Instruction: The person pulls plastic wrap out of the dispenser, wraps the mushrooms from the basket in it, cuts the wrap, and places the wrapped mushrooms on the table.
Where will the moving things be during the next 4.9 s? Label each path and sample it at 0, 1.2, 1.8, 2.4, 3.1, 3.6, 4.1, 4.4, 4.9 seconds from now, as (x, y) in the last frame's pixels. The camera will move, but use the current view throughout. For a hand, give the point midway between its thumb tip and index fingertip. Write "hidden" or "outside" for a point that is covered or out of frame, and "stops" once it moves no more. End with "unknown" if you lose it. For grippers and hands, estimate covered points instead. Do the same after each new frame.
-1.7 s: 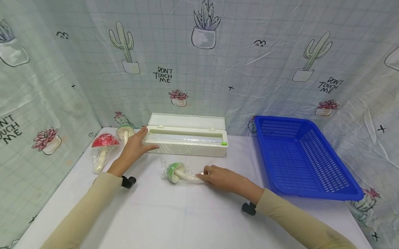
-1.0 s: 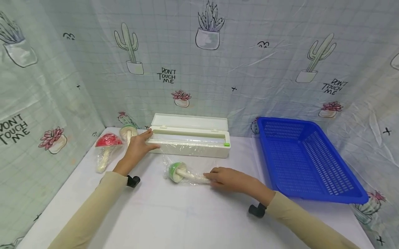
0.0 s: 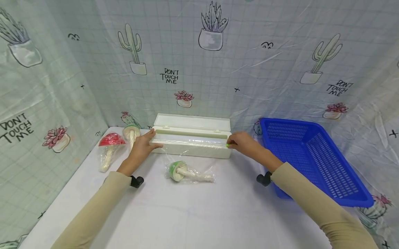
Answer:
small green slide cutter: (228, 145) (213, 145) (211, 144) (209, 144) hidden hidden hidden hidden hidden
right hand: (227, 147) (211, 147) (210, 146) (207, 146) (196, 145) (186, 144) (157, 143) (152, 143) (168, 142)

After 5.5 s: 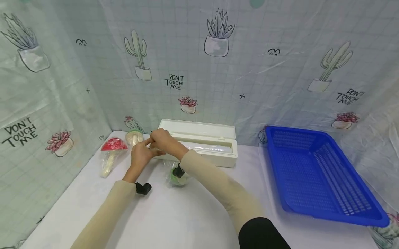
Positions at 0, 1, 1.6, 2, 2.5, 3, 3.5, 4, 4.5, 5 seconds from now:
green-capped toy mushroom: (179, 178) (179, 178) (179, 178) (179, 178) (187, 180) (188, 181) (187, 179) (188, 177) (189, 173) (193, 169)
sheet of clear plastic wrap: (173, 169) (181, 164) (185, 166) (187, 169) (189, 179) (191, 181) (188, 180) (189, 174) (190, 171) (192, 167)
left hand: (158, 147) (159, 144) (162, 146) (169, 153) (172, 180) (176, 200) (176, 193) (179, 184) (178, 168) (176, 166)
right hand: (153, 147) (185, 151) (196, 159) (199, 159) (199, 177) (201, 186) (198, 187) (199, 183) (199, 180) (201, 166)

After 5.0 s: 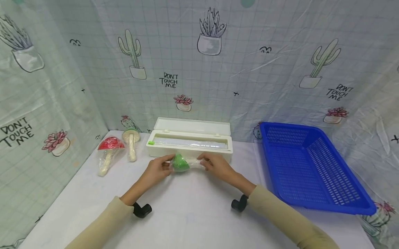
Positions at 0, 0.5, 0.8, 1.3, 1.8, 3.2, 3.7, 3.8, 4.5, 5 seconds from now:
green-capped toy mushroom: (186, 163) (188, 158) (187, 157) (190, 159) (186, 162) (186, 157) (183, 156) (180, 157) (150, 165) (131, 162)
sheet of clear plastic wrap: (188, 164) (191, 159) (191, 159) (193, 161) (190, 163) (189, 158) (187, 157) (184, 158) (154, 167) (134, 165)
left hand: (172, 163) (170, 158) (171, 155) (177, 159) (176, 165) (169, 155) (170, 155) (167, 156) (141, 164) (124, 159)
right hand: (197, 162) (199, 163) (199, 162) (202, 161) (200, 161) (204, 159) (198, 159) (194, 161) (162, 170) (141, 170)

